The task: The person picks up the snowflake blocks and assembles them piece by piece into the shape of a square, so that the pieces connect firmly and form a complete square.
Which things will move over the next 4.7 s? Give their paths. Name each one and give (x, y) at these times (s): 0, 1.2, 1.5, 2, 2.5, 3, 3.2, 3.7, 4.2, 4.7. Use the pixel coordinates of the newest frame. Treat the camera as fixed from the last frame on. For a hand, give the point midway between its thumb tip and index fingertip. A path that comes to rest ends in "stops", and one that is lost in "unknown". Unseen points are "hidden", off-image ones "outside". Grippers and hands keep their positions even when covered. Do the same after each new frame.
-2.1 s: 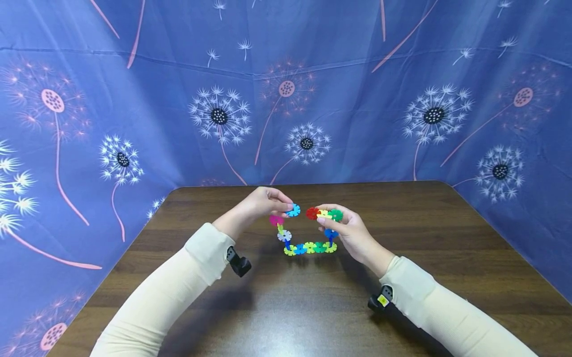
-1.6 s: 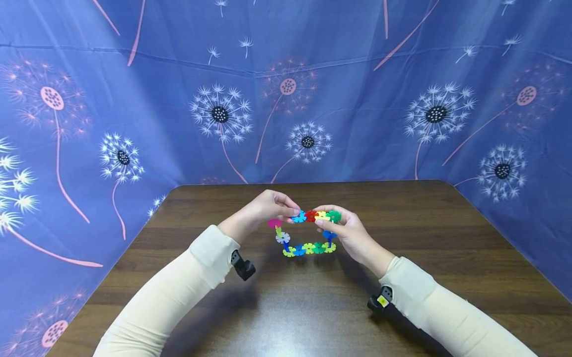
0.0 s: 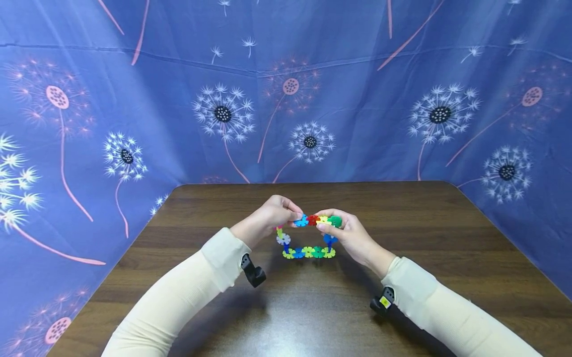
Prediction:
left hand: (308, 218) (298, 202) (288, 199) (286, 218) (284, 215) (290, 217) (290, 217) (294, 221) stops

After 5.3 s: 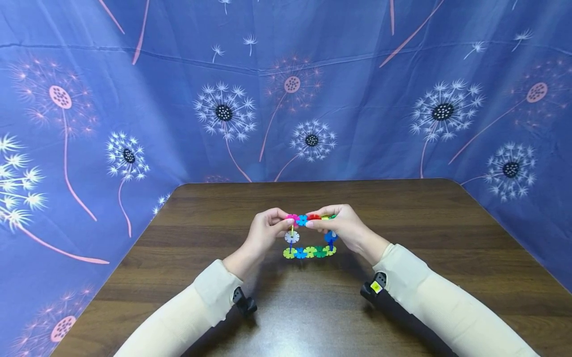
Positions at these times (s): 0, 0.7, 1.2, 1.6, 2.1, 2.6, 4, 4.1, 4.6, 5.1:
light blue snowflake block: (302, 220) (296, 211) (295, 209) (299, 209) (299, 208) (296, 204) (302, 207) (302, 207) (302, 211) (302, 213)
multicolored snowflake block frame: (310, 252) (308, 248) (306, 250) (310, 249) (310, 249) (308, 247) (312, 241) stops
left hand: (298, 223) (290, 212) (289, 210) (292, 217) (291, 229) (288, 225) (298, 226) stops
right hand: (312, 220) (319, 215) (331, 223) (335, 221) (335, 221) (335, 224) (336, 220) (336, 220) (332, 224) (333, 227)

